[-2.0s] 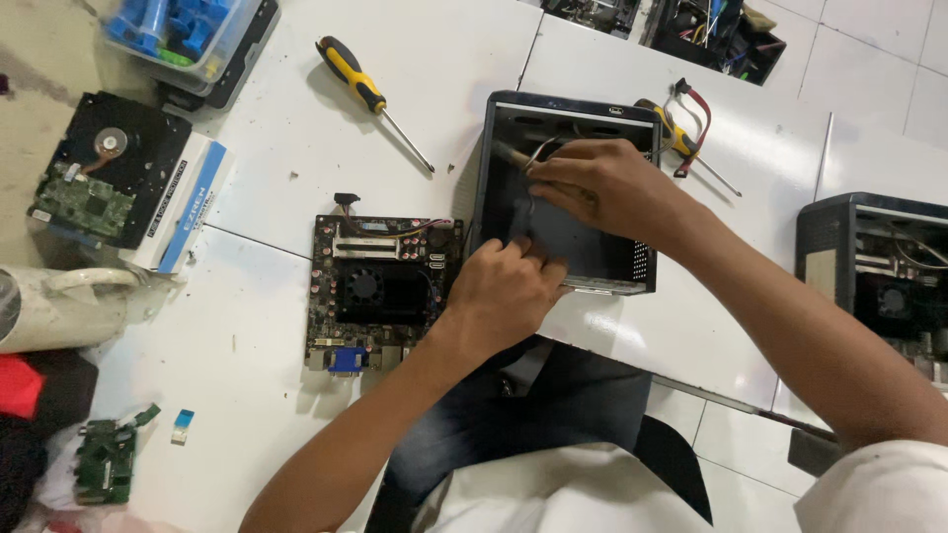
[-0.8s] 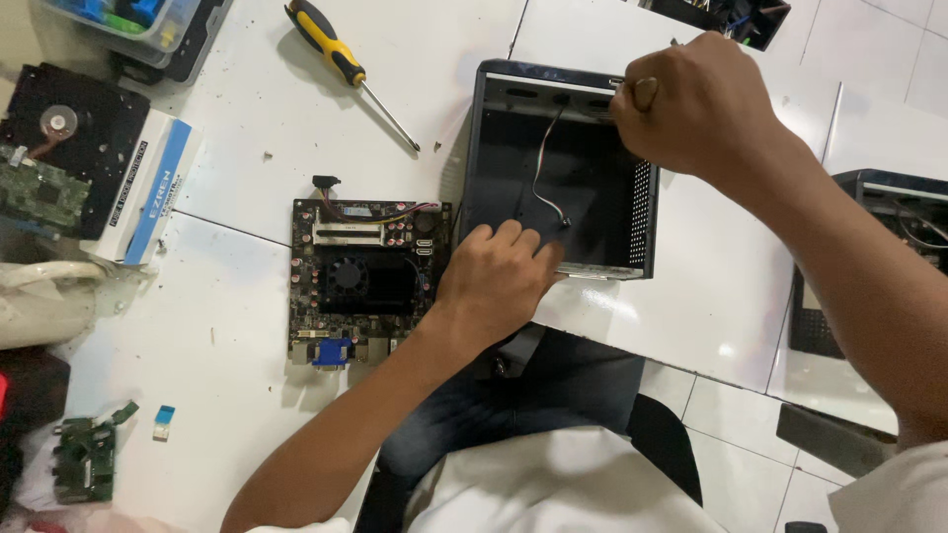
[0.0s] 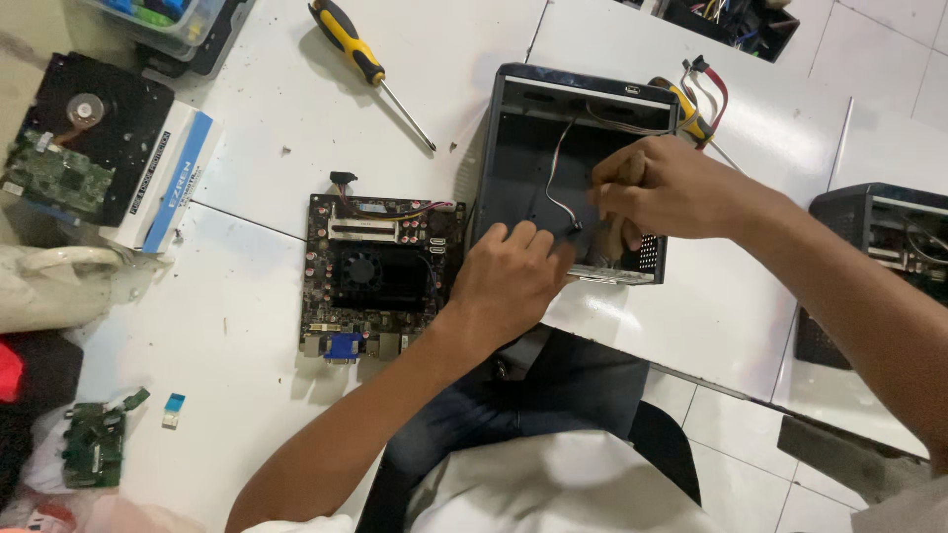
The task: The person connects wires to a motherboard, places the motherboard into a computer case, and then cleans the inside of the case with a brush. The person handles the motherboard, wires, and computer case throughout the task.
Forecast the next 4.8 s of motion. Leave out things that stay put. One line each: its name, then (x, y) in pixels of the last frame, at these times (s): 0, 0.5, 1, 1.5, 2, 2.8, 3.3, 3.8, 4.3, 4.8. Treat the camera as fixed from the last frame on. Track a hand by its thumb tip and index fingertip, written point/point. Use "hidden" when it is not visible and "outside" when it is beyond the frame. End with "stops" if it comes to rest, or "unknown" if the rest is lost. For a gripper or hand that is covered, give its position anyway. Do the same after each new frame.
wooden-handled brush: (622, 207) (615, 198) (564, 154) (571, 137) (638, 119) (682, 110) (665, 171) (662, 119) (646, 225) (569, 175)
left hand: (565, 262)/(540, 273) (573, 269)/(576, 276) (574, 271)/(587, 273) (581, 262)/(593, 265) (586, 258)/(589, 263) (573, 260)/(598, 261) (574, 259)/(599, 262) (588, 262)/(592, 263) (575, 254)/(573, 262) (585, 260)/(574, 274)
right hand: (596, 191)/(594, 219) (584, 173)/(594, 211) (521, 186)/(516, 165) (540, 125)/(547, 123) (608, 122)/(627, 134) (647, 122)/(667, 105) (639, 185)/(643, 191) (632, 135)/(648, 125) (615, 249)/(643, 257) (544, 178)/(552, 190)

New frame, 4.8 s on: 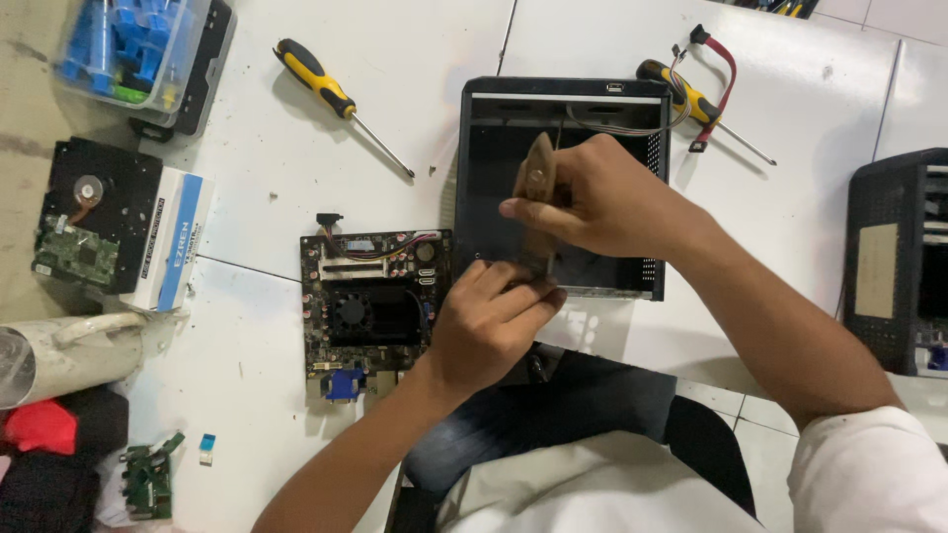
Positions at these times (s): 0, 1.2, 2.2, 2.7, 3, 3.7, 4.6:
wooden-handled brush: (538, 200) (547, 143) (537, 165) (534, 161) (533, 182) (546, 160) (550, 155)
left hand: (565, 288)/(555, 303) (533, 326)/(557, 296) (532, 336)/(559, 294) (536, 334)/(560, 296) (531, 337)/(561, 296) stops
right hand: (510, 208)/(523, 217) (531, 160)/(521, 139) (521, 183)/(509, 164) (512, 169)/(510, 161) (526, 200)/(525, 181) (527, 167)/(527, 161) (521, 153)/(536, 164)

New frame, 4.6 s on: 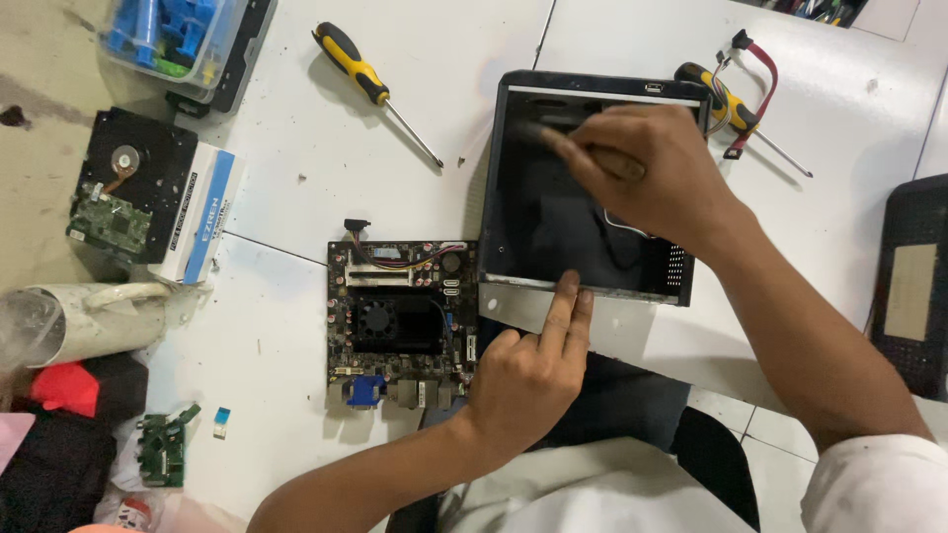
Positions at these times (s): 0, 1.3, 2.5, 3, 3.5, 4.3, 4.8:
wooden-handled brush: (587, 151) (651, 160) (632, 236) (634, 218) (571, 225) (613, 216) (626, 223)
left hand: (549, 330)/(583, 295) (556, 333)/(586, 297) (585, 335)/(583, 296) (557, 332)/(584, 297) (568, 332)/(583, 300) (554, 339)/(588, 300) (557, 335)/(588, 299)
right hand: (557, 147)/(571, 159) (628, 163)/(637, 158) (607, 269)/(655, 272) (596, 246)/(653, 256) (546, 255)/(608, 252) (585, 244)/(610, 255) (602, 248)/(642, 243)

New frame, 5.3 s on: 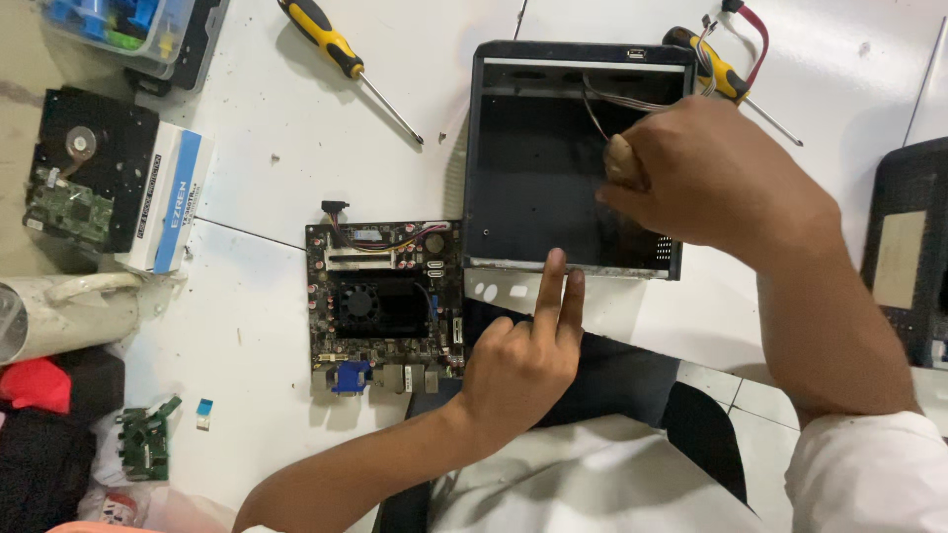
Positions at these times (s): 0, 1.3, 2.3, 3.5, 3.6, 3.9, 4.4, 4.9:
wooden-handled brush: (624, 166) (562, 213) (566, 136) (557, 150) (571, 132) (582, 126) (557, 196) (563, 195)
right hand: (611, 193)/(665, 200) (546, 244)/(526, 232) (530, 152)/(528, 146) (547, 166)/(544, 145) (563, 150)/(565, 131) (547, 128)/(583, 118) (531, 210)/(550, 206) (546, 222)/(547, 211)

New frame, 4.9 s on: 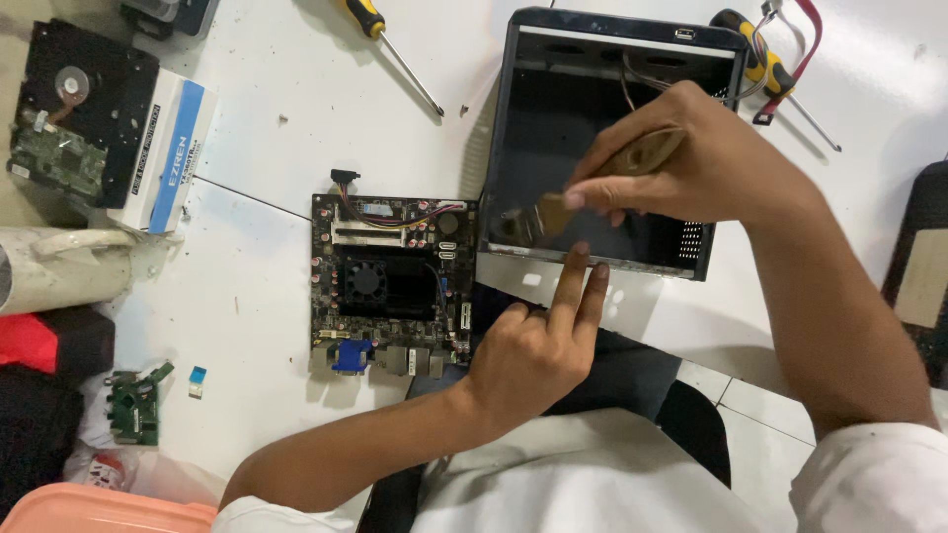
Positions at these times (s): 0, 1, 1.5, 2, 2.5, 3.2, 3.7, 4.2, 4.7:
wooden-handled brush: (592, 184) (601, 123) (616, 84) (603, 112) (597, 165) (608, 90) (612, 82) (605, 106) (725, 115)
left hand: (573, 304)/(600, 267) (560, 305)/(598, 269) (557, 303)/(599, 267) (563, 305)/(598, 269) (561, 306)/(599, 269) (554, 304)/(598, 268) (563, 302)/(601, 268) (558, 4)/(570, 10) (563, 15)/(558, 28)
right hand: (573, 211)/(573, 199) (557, 134)/(571, 119) (569, 98)/(583, 87) (559, 112)/(576, 115) (553, 178)/(571, 181) (567, 94)/(570, 88) (581, 88)/(579, 70) (565, 115)/(565, 94) (697, 102)/(713, 127)

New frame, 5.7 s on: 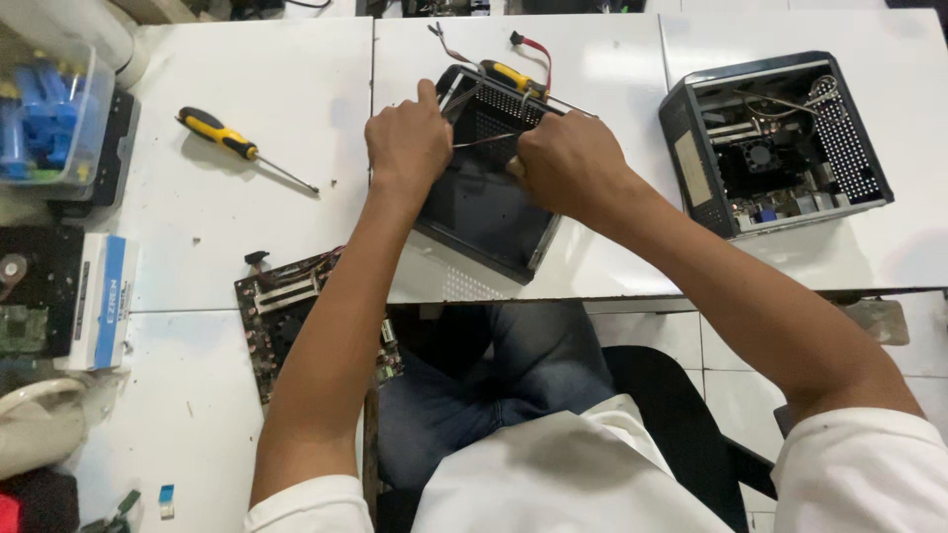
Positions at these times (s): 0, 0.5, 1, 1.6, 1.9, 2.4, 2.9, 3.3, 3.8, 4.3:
wooden-handled brush: (517, 167) (565, 164) (591, 132) (550, 105) (545, 180) (545, 194) (550, 196) (480, 194) (539, 186) (514, 164)
empty black computer case: (489, 175) (500, 179) (503, 190) (515, 196) stops
left hand: (440, 123)/(423, 100) (420, 149)/(409, 148) (532, 118)/(528, 108) (513, 115)/(535, 102) (516, 115)/(531, 110) (517, 116)/(535, 102) (517, 113)/(533, 105) (517, 112)/(532, 98) (512, 117)/(528, 113) (531, 122)/(525, 119)
right hand: (517, 163)/(550, 172) (556, 146)/(565, 153) (565, 125)/(575, 136) (521, 112)/(535, 111) (512, 196)/(572, 189) (510, 215)/(573, 211) (513, 219)/(575, 221) (454, 208)/(453, 223) (513, 197)/(516, 213) (479, 157)/(492, 179)

